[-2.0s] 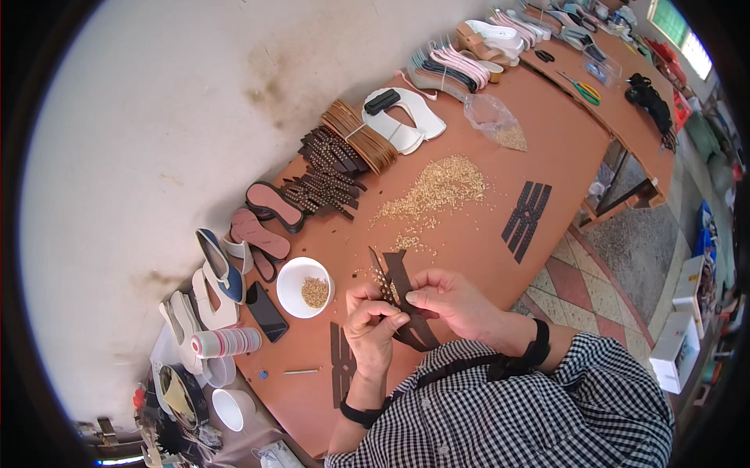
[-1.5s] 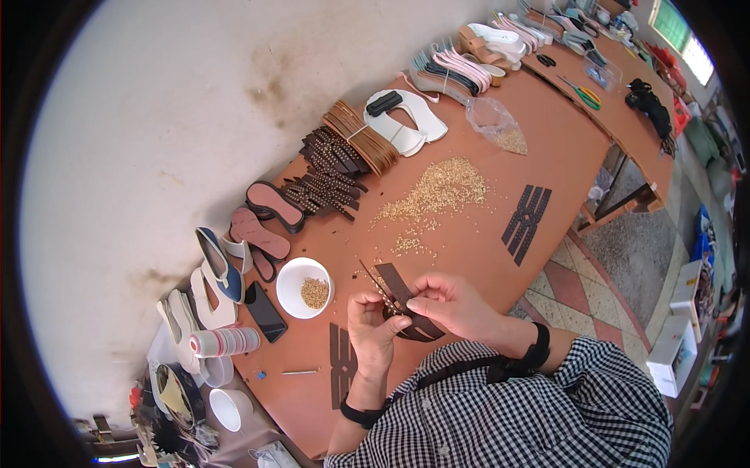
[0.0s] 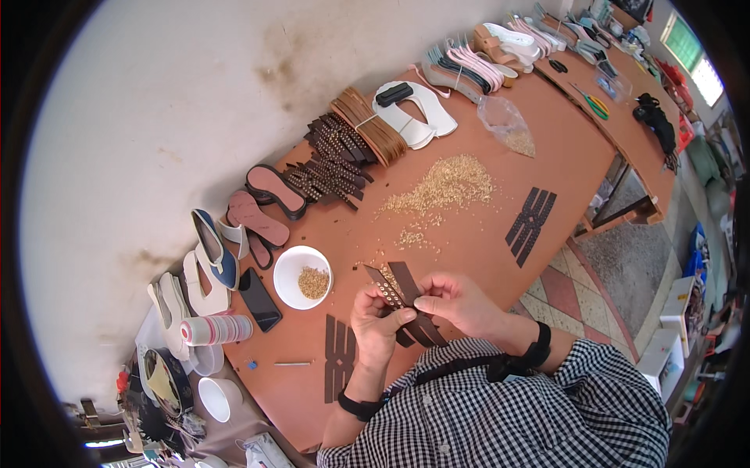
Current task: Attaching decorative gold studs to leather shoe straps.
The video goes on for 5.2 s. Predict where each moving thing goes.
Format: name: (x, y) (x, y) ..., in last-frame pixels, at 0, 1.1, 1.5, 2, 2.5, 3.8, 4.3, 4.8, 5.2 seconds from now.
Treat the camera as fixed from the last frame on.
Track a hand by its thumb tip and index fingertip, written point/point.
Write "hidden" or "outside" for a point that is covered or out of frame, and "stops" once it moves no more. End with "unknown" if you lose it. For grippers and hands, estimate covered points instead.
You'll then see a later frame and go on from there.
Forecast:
left hand: (416, 312)/(392, 289) (425, 320)/(378, 277) (419, 316)/(389, 306) (416, 321)/(401, 313) (417, 318)/(402, 312) (414, 311)/(402, 310) (413, 312)/(384, 298) (413, 309)/(385, 293) (418, 311)/(396, 289)

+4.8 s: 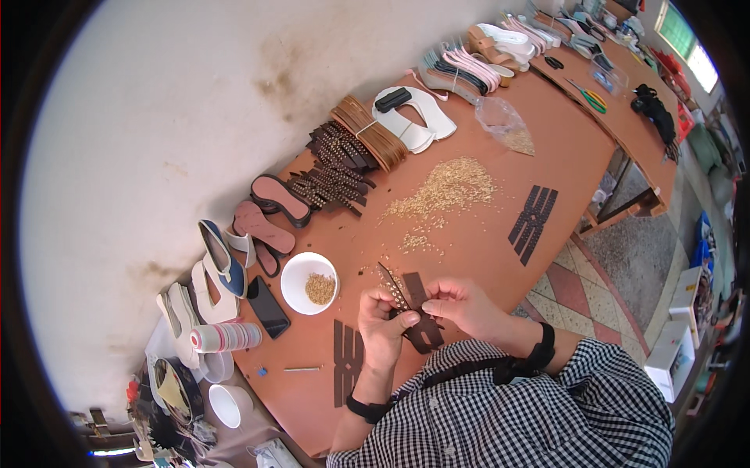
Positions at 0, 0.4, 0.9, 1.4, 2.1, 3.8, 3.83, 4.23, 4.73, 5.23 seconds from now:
dark brown leather strap with gold studs: (416, 311) (415, 306) (413, 313) (413, 313) (413, 313) (452, 280) (451, 281) (427, 296) (414, 307) (415, 308)
left hand: (417, 311)/(389, 297) (422, 313)/(400, 293) (415, 323)/(383, 284) (417, 317)/(386, 281) (415, 318)/(390, 297) (379, 315)/(376, 312) (379, 315)/(376, 312) (375, 313)/(372, 313) (410, 319)/(401, 319) (418, 314)/(405, 312)
right hand: (427, 304)/(417, 304) (425, 305)/(418, 304) (427, 295)/(415, 294) (425, 301)/(413, 297) (423, 317)/(414, 305) (466, 268)/(455, 264) (464, 270)/(453, 266) (444, 287)/(433, 278) (425, 301)/(415, 294) (422, 310)/(407, 300)

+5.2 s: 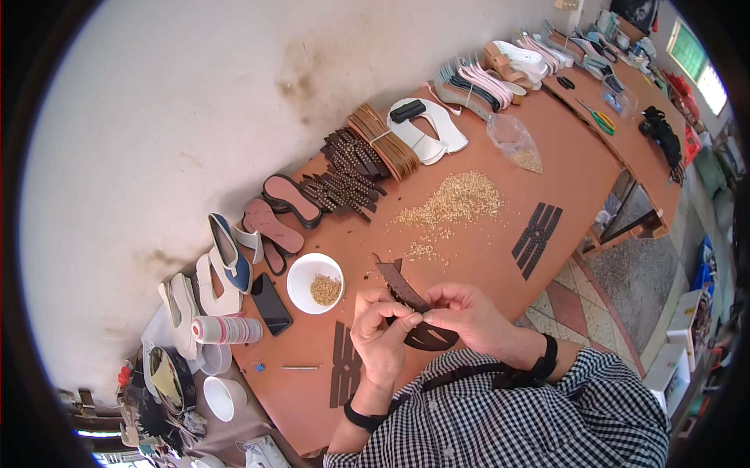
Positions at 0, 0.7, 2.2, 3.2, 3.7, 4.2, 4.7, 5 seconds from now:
dark brown leather strap with gold studs: (420, 311) (421, 314) (431, 325) (447, 306) (432, 302) (427, 318) (430, 321) (430, 325)
left hand: (422, 317)/(410, 314) (422, 319)/(406, 319) (424, 320)/(413, 316) (386, 312)/(382, 313) (378, 306)/(379, 307) (418, 311)/(411, 312) stops
right hand: (426, 314)/(412, 303) (429, 319)/(416, 313) (435, 320)/(431, 315) (456, 293)/(447, 291) (443, 292)/(434, 289) (429, 309)/(420, 303) (430, 315)/(421, 310) (432, 317)/(422, 311)

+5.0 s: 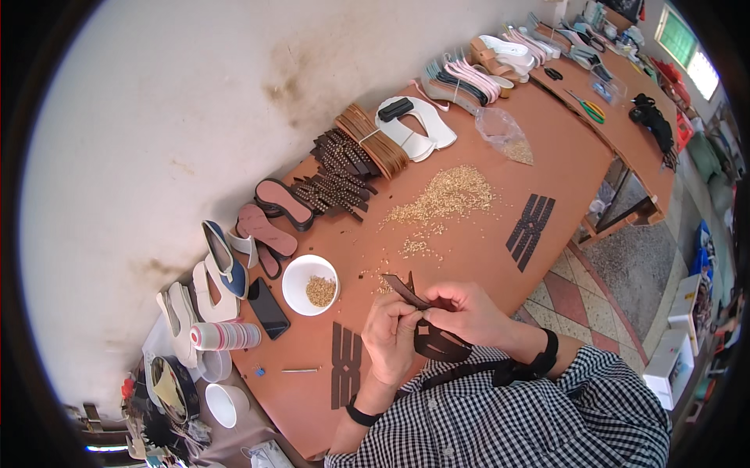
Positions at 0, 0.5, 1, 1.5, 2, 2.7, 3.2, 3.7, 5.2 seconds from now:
dark brown leather strap with gold studs: (425, 321) (427, 323) (423, 322) (422, 324) (449, 286) (445, 288) (439, 292) (427, 308) (422, 325)
left hand: (416, 310)/(409, 311) (418, 309)/(408, 308) (415, 309)/(402, 308) (411, 308)/(400, 306) (369, 320)/(368, 317) (380, 319)/(377, 319) (371, 316)/(370, 315) (413, 319)/(403, 316) (425, 326)/(398, 310)
right hand: (426, 313)/(417, 307) (430, 312)/(422, 305) (426, 309)/(421, 304) (424, 309)/(421, 308) (461, 268)/(453, 268) (459, 270)/(450, 268) (451, 276)/(440, 274) (433, 297)/(426, 292) (426, 323)/(417, 322)

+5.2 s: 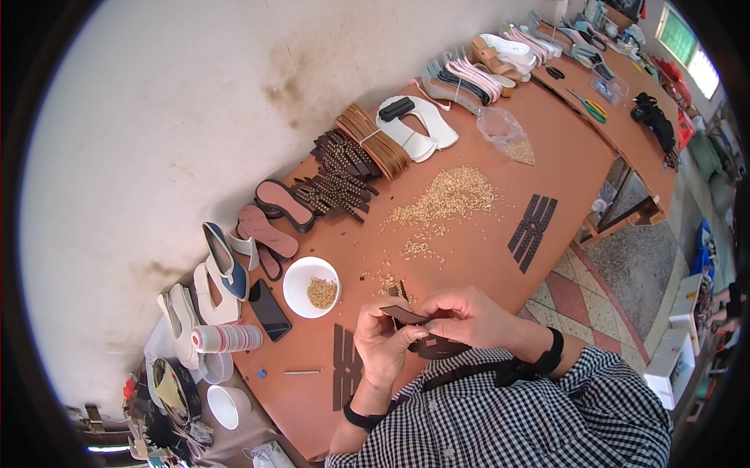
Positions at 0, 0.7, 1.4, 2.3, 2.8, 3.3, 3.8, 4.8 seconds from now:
dark brown leather strap with gold studs: (424, 329) (428, 342) (430, 337) (456, 301) (455, 300) (451, 300) (434, 303) (417, 311)
left hand: (427, 330)/(399, 314) (423, 337)/(405, 315) (426, 324)/(403, 299) (383, 320)/(380, 316) (375, 316)/(373, 314) (383, 318)/(379, 316) (372, 315)/(372, 315) (401, 311)/(394, 310)
right hand: (427, 327)/(419, 326) (429, 331)/(423, 332) (429, 322)/(421, 321) (462, 277)/(455, 273) (462, 278)/(455, 274) (459, 279)/(451, 275) (439, 284)/(432, 282) (422, 297)/(409, 292)

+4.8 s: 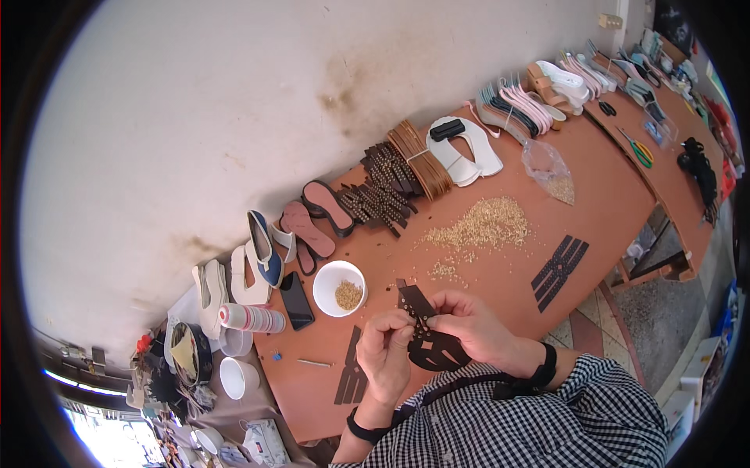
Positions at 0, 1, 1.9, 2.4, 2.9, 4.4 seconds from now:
dark brown leather strap with gold studs: (424, 331) (428, 338) (426, 335) (425, 346) (452, 323) (426, 340)
left hand: (410, 328)/(404, 326) (425, 328)/(417, 328) (424, 322)/(407, 315) (424, 329)/(408, 327) (396, 332)/(395, 328) (414, 333)/(407, 330)
right hand: (431, 319)/(421, 313) (430, 330)/(421, 322) (431, 325)/(426, 320) (432, 334)/(430, 332) (462, 305)/(454, 303) (427, 325)/(419, 319)

